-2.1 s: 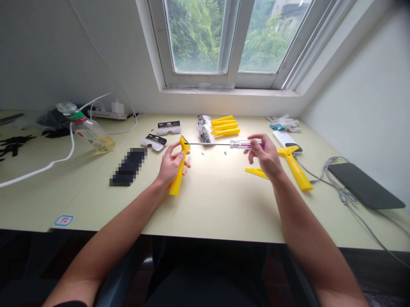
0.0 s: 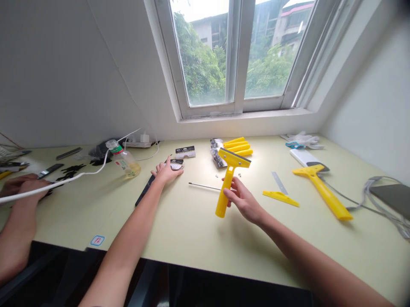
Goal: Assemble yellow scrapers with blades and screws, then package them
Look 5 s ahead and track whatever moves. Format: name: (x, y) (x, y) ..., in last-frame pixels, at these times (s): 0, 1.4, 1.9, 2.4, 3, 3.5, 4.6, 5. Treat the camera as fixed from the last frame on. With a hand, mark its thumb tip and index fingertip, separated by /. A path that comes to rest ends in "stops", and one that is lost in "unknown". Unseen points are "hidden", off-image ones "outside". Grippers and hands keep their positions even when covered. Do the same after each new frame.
yellow scraper with blade: (227, 182) (238, 178) (236, 175) (232, 178) (228, 180) (204, 207) (223, 157) (233, 138)
black and white packaging sleeve: (176, 165) (225, 187) (222, 183) (223, 195) (221, 193) (218, 187) (212, 131) (221, 140)
left hand: (184, 170)/(170, 158) (227, 203)/(219, 175) (223, 199)/(215, 172) (219, 194)/(215, 172) (219, 194)/(213, 183) (216, 186)/(203, 164) (213, 127)/(210, 122) (222, 140)/(221, 138)
right hand: (224, 188)/(224, 184) (232, 177)/(224, 177) (244, 171)/(239, 169) (240, 172)/(244, 163) (240, 172)/(249, 175) (230, 179)/(224, 178) (266, 163)/(264, 162) (248, 174)/(244, 173)

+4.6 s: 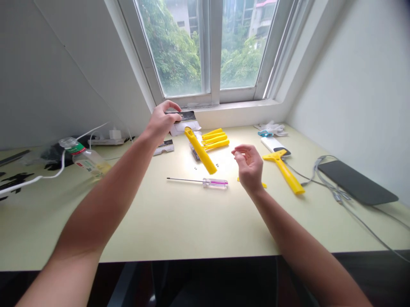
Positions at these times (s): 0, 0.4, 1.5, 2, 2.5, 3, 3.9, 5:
yellow scraper with blade: (199, 149) (210, 130) (206, 134) stops
black and white packaging sleeve: (184, 123) (197, 133) (193, 140) stops
yellow scraper handle: (286, 171) (286, 171) (286, 171) (278, 161) (252, 165) (175, 174) (182, 190) (195, 195)
grey metal blade: (250, 168) (250, 168) (250, 168) (250, 168) (250, 168) (250, 168) (251, 169) (217, 169)
left hand: (183, 118)/(181, 113) (198, 132)/(197, 130) (190, 146)/(190, 143) unknown
right hand: (235, 152)/(234, 150) (221, 164)/(217, 163) (234, 159)/(230, 157) (272, 163)/(276, 158) (246, 155)/(253, 148) (218, 164)/(215, 164) (252, 169)/(255, 167) (215, 170)/(217, 167)

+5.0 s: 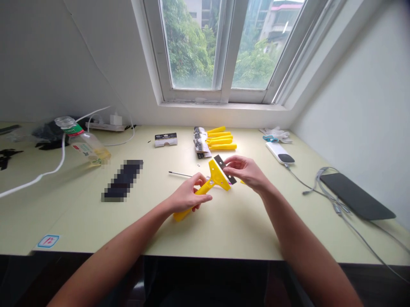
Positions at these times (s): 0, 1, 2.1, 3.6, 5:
yellow scraper handle: (200, 193) (199, 194) (187, 211) (184, 210) (189, 210)
grey metal blade: (225, 169) (220, 175) (208, 184) (204, 183) hidden
yellow clamp plate: (243, 182) (243, 182) (243, 182) (229, 169) (208, 186)
left hand: (213, 197)/(205, 187) (213, 199)/(202, 189) (208, 179)/(204, 183) (204, 177)/(201, 183) (210, 189)/(211, 184)
right hand: (224, 169)/(224, 166) (217, 175)/(218, 179) (205, 183)/(209, 188) (239, 162)/(237, 167) (209, 181)/(209, 179)

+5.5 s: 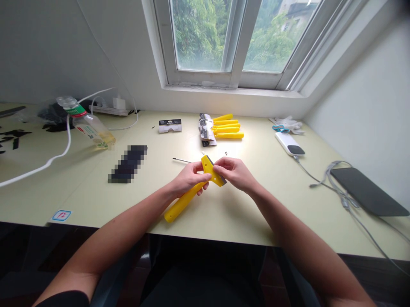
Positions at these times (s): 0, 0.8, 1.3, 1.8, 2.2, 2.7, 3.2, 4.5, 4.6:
yellow clamp plate: (212, 171) (214, 173) (213, 171) (214, 173) (213, 173) (214, 175) (217, 177) (220, 181) (220, 182)
left hand: (215, 175)/(213, 173) (218, 176)/(216, 174) (217, 174)/(215, 172) (218, 177)/(213, 163) (217, 179)/(211, 157) (219, 181)/(208, 163) (218, 179)/(208, 164) (217, 175)/(214, 166) (217, 177)/(213, 158)

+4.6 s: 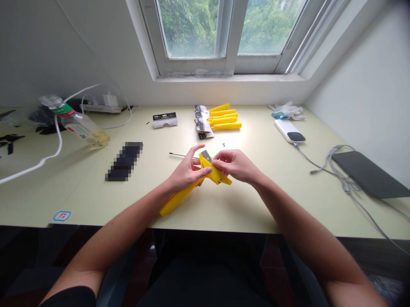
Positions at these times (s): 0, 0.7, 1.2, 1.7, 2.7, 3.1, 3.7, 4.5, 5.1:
yellow scraper handle: (183, 192) (182, 194) (181, 190) (180, 183) (184, 190) (185, 189) (186, 188) (183, 186) (174, 176)
grey metal blade: (209, 159) (207, 159) (203, 158) (195, 151) (206, 163) (208, 162) (209, 162) (210, 161) (188, 144)
yellow clamp plate: (217, 174) (217, 177) (214, 172) (222, 157) (221, 158) (217, 159) (208, 165) (207, 164) (186, 149)
left hand: (213, 169)/(209, 150) (215, 180)/(213, 172) (209, 159)/(206, 154) (196, 147)/(193, 153) (209, 159)/(205, 162) (206, 155)/(205, 162) (208, 161)/(208, 162) (208, 170)/(208, 168) (191, 150)/(190, 150)
right hand: (213, 162)/(215, 168) (212, 167)/(211, 169) (209, 162)/(208, 164) (220, 153)/(217, 151) (218, 152)/(216, 149) (216, 157)/(213, 147) (209, 161)/(208, 161) (209, 159)/(212, 166) (223, 143)/(221, 145)

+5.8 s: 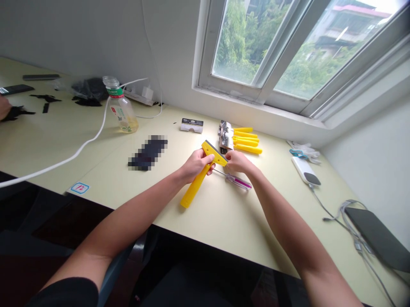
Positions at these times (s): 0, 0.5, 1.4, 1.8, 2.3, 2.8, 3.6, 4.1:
yellow scraper handle: (199, 178) (202, 187) (201, 191) (197, 192) (223, 187) (227, 184) (206, 179) (209, 185)
grey metal blade: (217, 151) (223, 155) (234, 177) (232, 177) (240, 190) (245, 185) (223, 147) (228, 154)
yellow clamp plate: (215, 155) (222, 163) (227, 170) (226, 172) (235, 188) (241, 184) (221, 152) (225, 159)
left hand: (218, 157)/(215, 157) (229, 165)/(223, 167) (231, 171)/(227, 174) (230, 173)/(224, 164) (230, 191)/(240, 176) (226, 187)/(235, 189) (225, 160)/(222, 156) (229, 166)/(226, 161)
right hand: (226, 163)/(226, 165) (224, 161)/(224, 162) (222, 164)/(223, 162) (222, 166)/(221, 163) (234, 177)/(238, 183) (240, 175)/(241, 180) (246, 167)/(243, 165) (247, 164)/(244, 167)

